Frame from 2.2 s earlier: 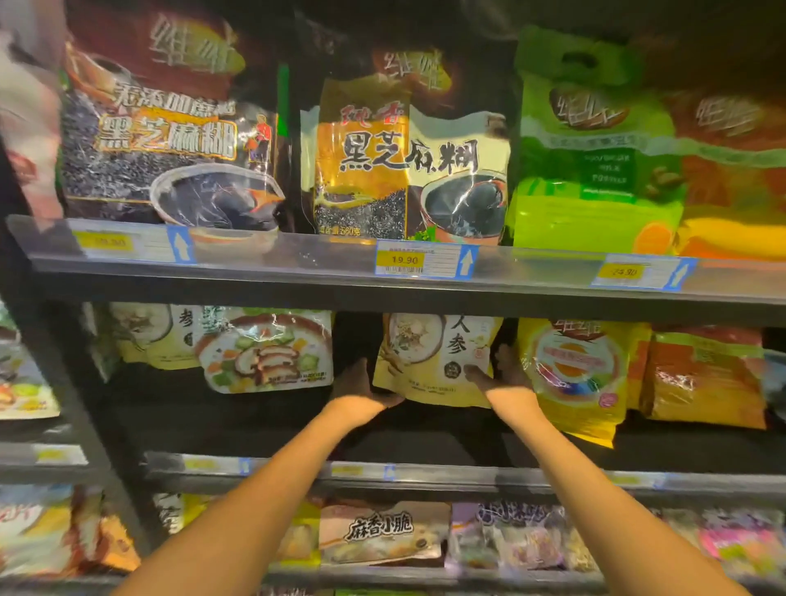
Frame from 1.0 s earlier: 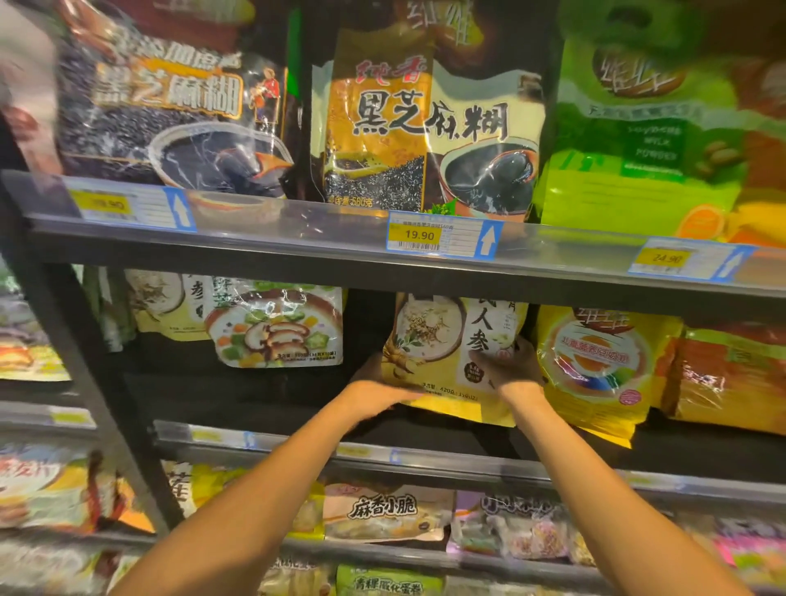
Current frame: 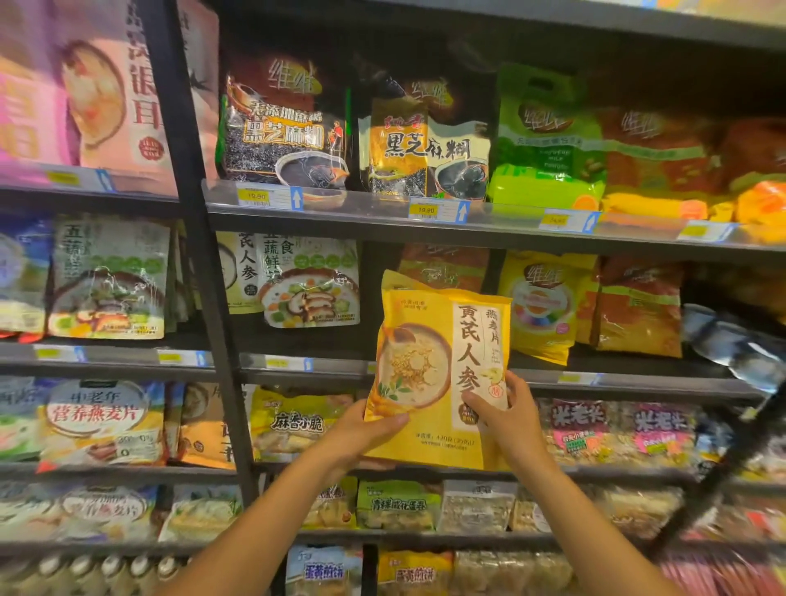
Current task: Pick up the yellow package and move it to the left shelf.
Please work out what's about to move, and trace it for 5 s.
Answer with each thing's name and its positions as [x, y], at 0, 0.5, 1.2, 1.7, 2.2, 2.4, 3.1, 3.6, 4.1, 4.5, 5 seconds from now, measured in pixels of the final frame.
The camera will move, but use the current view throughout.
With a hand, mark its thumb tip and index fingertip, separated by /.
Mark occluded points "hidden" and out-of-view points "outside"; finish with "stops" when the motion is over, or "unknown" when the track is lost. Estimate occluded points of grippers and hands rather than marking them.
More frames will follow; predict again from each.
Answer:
yellow ginseng oatmeal pouch: [440, 372] [469, 486] outside outside outside outside outside outside [1, 370] [74, 316] [157, 285]
left hand: [412, 419]/[402, 410] [451, 497]/[435, 482] outside/[350, 582] outside outside outside outside outside outside [51, 286]/[86, 290] [145, 275]/[130, 279]
right hand: [465, 395]/[494, 372] [510, 515]/[517, 477] outside/[476, 588] outside outside outside outside outside [26, 417]/[63, 397] [73, 357]/[131, 330] [140, 308]/[216, 287]

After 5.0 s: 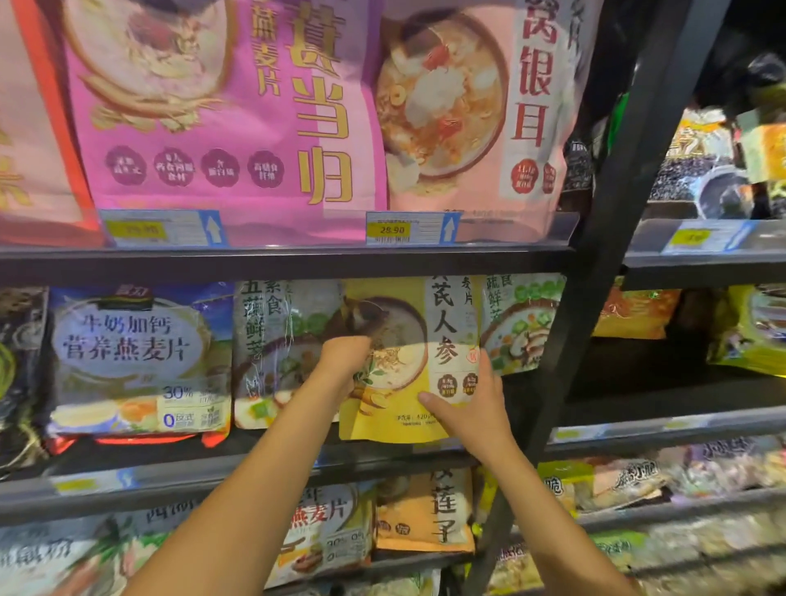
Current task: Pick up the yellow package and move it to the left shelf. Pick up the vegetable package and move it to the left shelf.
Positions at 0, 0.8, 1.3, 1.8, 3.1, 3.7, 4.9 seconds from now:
yellow ginseng oatmeal pouch: [411, 353] [430, 348] [435, 341] [428, 332] stops
left hand: [370, 336]/[364, 347] [402, 400]/[371, 388] [404, 386]/[386, 384] [404, 381]/[393, 376] [390, 486]/[384, 428] [597, 539]/[566, 461] [576, 382]/[533, 368]
right hand: [420, 391]/[483, 346] [431, 406]/[485, 358] [428, 388]/[475, 369] [424, 378]/[483, 320] [436, 498]/[462, 444] [675, 553]/[688, 487] [613, 368]/[614, 333]

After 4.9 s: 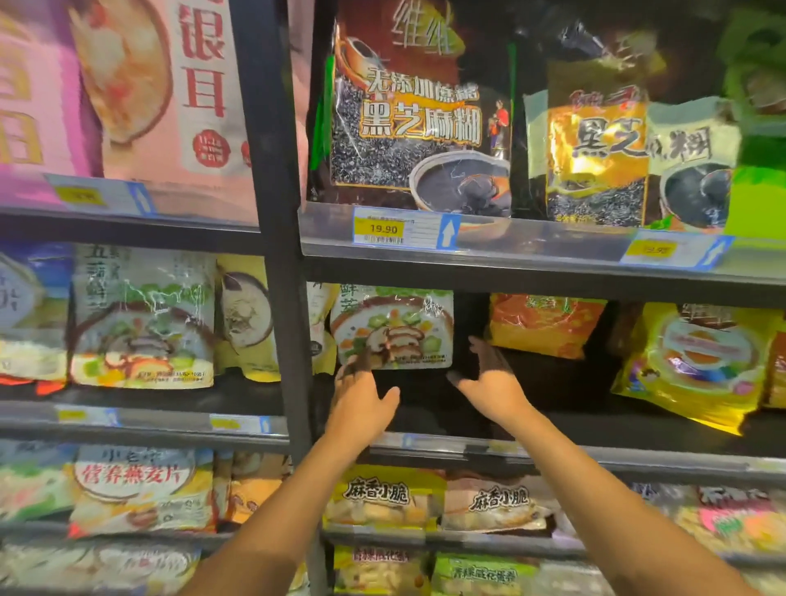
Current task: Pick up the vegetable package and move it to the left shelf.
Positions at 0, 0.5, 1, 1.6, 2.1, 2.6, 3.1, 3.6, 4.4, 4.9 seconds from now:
green and white vegetable oatmeal pouch: [393, 320] [396, 321] [438, 332] [437, 332] [450, 336] [471, 369] [466, 510] outside outside outside
left hand: [394, 387]/[363, 366] [379, 389]/[343, 359] [399, 381]/[357, 348] [416, 370]/[390, 349] [424, 361]/[393, 339] [426, 413]/[395, 399] outside/[371, 571] outside unknown
right hand: [450, 378]/[472, 341] [443, 359]/[448, 353] [480, 384]/[491, 362] [480, 337]/[479, 328] [501, 335]/[494, 336] [534, 381]/[521, 395] [571, 572]/[529, 530] outside outside outside

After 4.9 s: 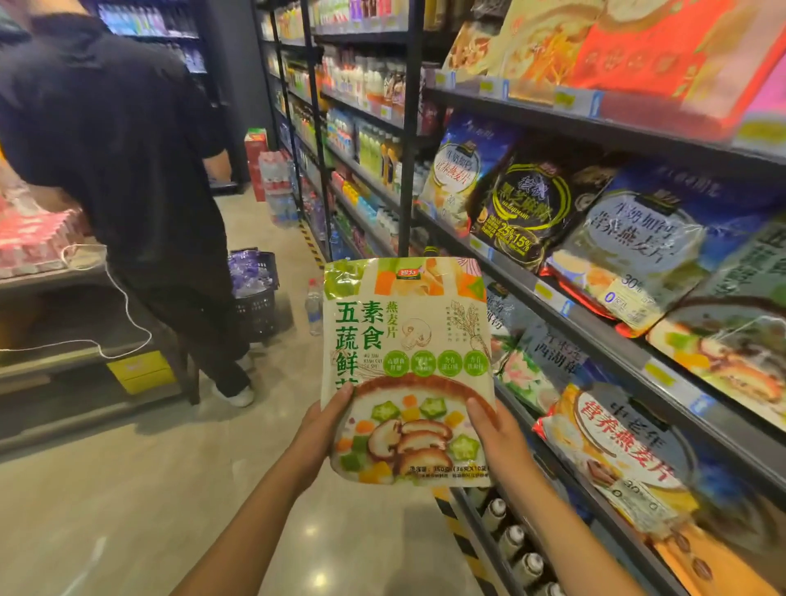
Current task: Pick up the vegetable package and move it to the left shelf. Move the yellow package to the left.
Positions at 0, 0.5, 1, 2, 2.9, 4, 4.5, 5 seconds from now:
green and white vegetable oatmeal pouch: [409, 370] [469, 327] [575, 364] outside [777, 337] [768, 328] stops
left hand: [351, 384]/[366, 386] [423, 317]/[429, 317] [520, 336]/[531, 334] [728, 289]/[705, 295] [691, 325]/[700, 309] [582, 357]/[605, 324] [650, 475]/[699, 437] unknown
right hand: [467, 396]/[466, 386] [514, 370]/[520, 362] [610, 429]/[630, 428] outside [770, 401]/outside [681, 464]/[779, 498] outside unknown

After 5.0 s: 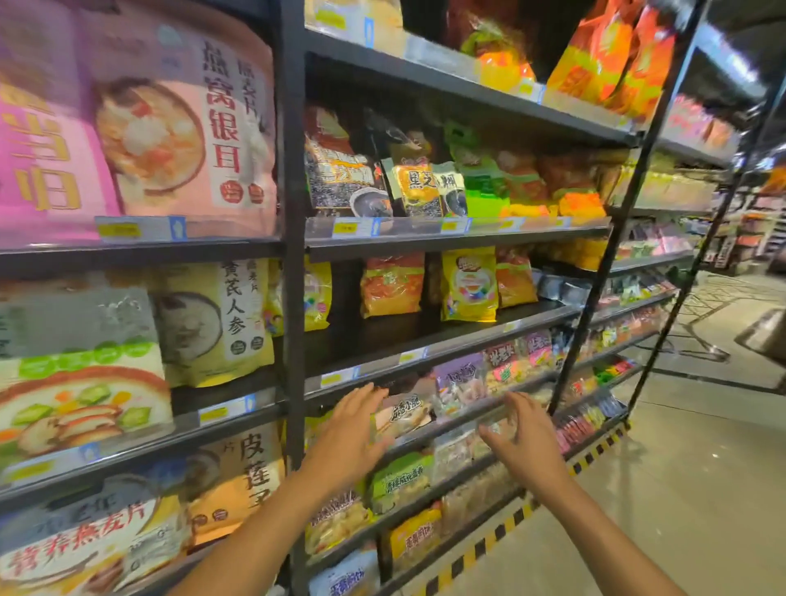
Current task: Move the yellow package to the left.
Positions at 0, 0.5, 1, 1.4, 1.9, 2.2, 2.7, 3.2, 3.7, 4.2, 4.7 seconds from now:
yellow soy milk bag with rainbow circle: [469, 284] [469, 284] [469, 284] [469, 284] [467, 292] [463, 294] [458, 294] [446, 301] [409, 326] [357, 339] [315, 323]
left hand: [394, 432]/[386, 385] [468, 363]/[457, 329] [474, 325]/[457, 303] [472, 312]/[443, 293] [471, 311]/[450, 300] [471, 309]/[450, 301] [471, 305]/[444, 301] [463, 319]/[445, 313] [444, 360]/[419, 350] [396, 381]/[376, 369] [351, 340]/[324, 342]
right hand: [478, 425]/[503, 393] [524, 351]/[543, 327] [509, 315]/[525, 298] [502, 302]/[514, 287] [494, 297]/[497, 296] [490, 294]/[488, 288] [490, 286]/[486, 281] [486, 292]/[482, 289] [464, 325]/[457, 319] [418, 341]/[412, 331] [369, 324]/[368, 315]

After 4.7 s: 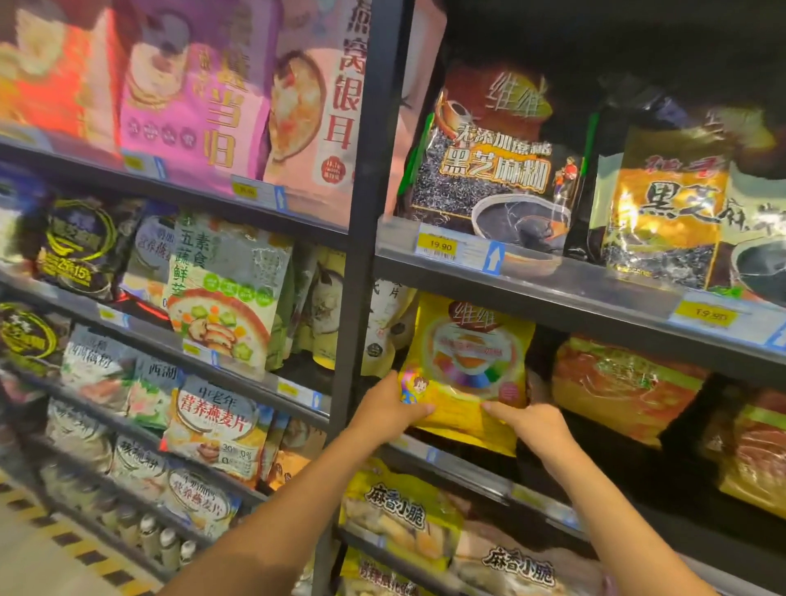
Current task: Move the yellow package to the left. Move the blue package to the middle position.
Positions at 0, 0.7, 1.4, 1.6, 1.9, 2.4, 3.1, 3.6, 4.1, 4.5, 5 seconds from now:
yellow soy milk bag with rainbow circle: [467, 366] [466, 353] [464, 357] [463, 353] [455, 339] [455, 339] [455, 339] [455, 339] hidden hidden hidden
left hand: [436, 406]/[413, 389] [434, 373]/[418, 353] [433, 374]/[417, 359] [435, 383]/[419, 362] [439, 417]/[425, 382] [395, 499]/[394, 434] outside/[133, 499] outside outside outside outside
right hand: [486, 404]/[505, 393] [473, 372]/[496, 347] [476, 376]/[507, 351] [482, 388]/[515, 365] [492, 426]/[523, 408] [490, 518]/[528, 456] [336, 570]/[374, 464] [8, 530]/[83, 437] outside outside outside/[15, 252]

